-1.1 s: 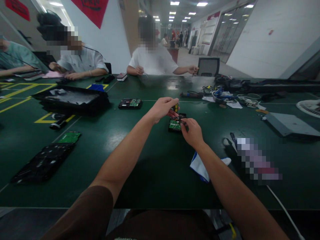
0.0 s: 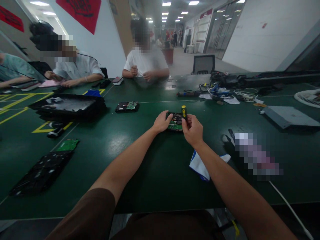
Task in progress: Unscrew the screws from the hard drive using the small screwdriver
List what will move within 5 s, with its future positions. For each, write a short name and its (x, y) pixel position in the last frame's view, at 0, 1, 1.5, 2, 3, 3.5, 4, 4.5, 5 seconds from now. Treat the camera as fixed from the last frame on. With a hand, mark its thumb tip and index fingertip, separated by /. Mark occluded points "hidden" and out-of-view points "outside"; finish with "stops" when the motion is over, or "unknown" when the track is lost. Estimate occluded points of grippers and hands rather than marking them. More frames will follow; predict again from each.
small black and yellow screwdriver: (185, 113) (193, 113) (192, 114) (191, 114) (194, 114) (193, 112) (196, 105) (194, 107) (178, 109)
black hard drive with green circuit board: (176, 123) (176, 127) (176, 124) (176, 124) (170, 124) (175, 129) stops
left hand: (172, 114)/(169, 111) (178, 136)/(165, 121) (172, 134)/(168, 120) (187, 134)/(177, 123) (169, 134)/(164, 124) (171, 140)/(170, 126) (173, 141)/(169, 122) stops
right hand: (183, 120)/(185, 116) (191, 117)/(192, 114) (191, 118)/(190, 116) (190, 119)/(191, 116) (190, 118)/(193, 113) (188, 118)/(200, 102) (187, 112)/(203, 94) (187, 114)/(199, 95) (176, 115)/(176, 107)

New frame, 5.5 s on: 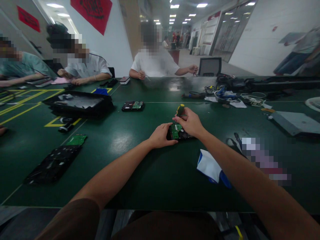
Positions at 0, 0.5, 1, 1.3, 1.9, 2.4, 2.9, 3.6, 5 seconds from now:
small black and yellow screwdriver: (179, 111) (179, 112) (179, 112) (178, 112) (175, 110) (176, 111) (175, 112) (174, 112) (172, 113)
left hand: (177, 142)/(174, 124) (177, 142)/(174, 123) (177, 142)/(175, 123) (176, 134)/(172, 118) (178, 110)/(180, 106) (177, 109)/(180, 106) (179, 109)/(180, 107) (176, 108)/(178, 104) (175, 105)/(176, 108)
right hand: (175, 118)/(177, 113) (174, 119)/(176, 113) (175, 119)/(177, 114) (174, 119)/(177, 114) (180, 118)/(180, 112) (181, 132)/(180, 123) (179, 141)/(177, 130) stops

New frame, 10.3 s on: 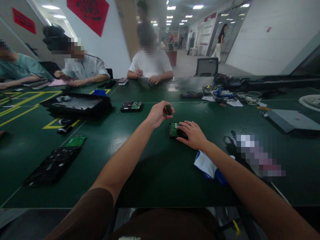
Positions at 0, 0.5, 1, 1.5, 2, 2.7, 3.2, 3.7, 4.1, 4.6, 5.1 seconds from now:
right hand: (178, 138)/(177, 127) (178, 138)/(177, 127) (178, 138)/(177, 127) (178, 138)/(177, 127) (179, 137)/(178, 127) (182, 138)/(181, 130) (178, 131)/(178, 128) (178, 134)/(177, 129) (178, 134)/(176, 129) (177, 137)/(176, 128) (177, 137)/(176, 129)

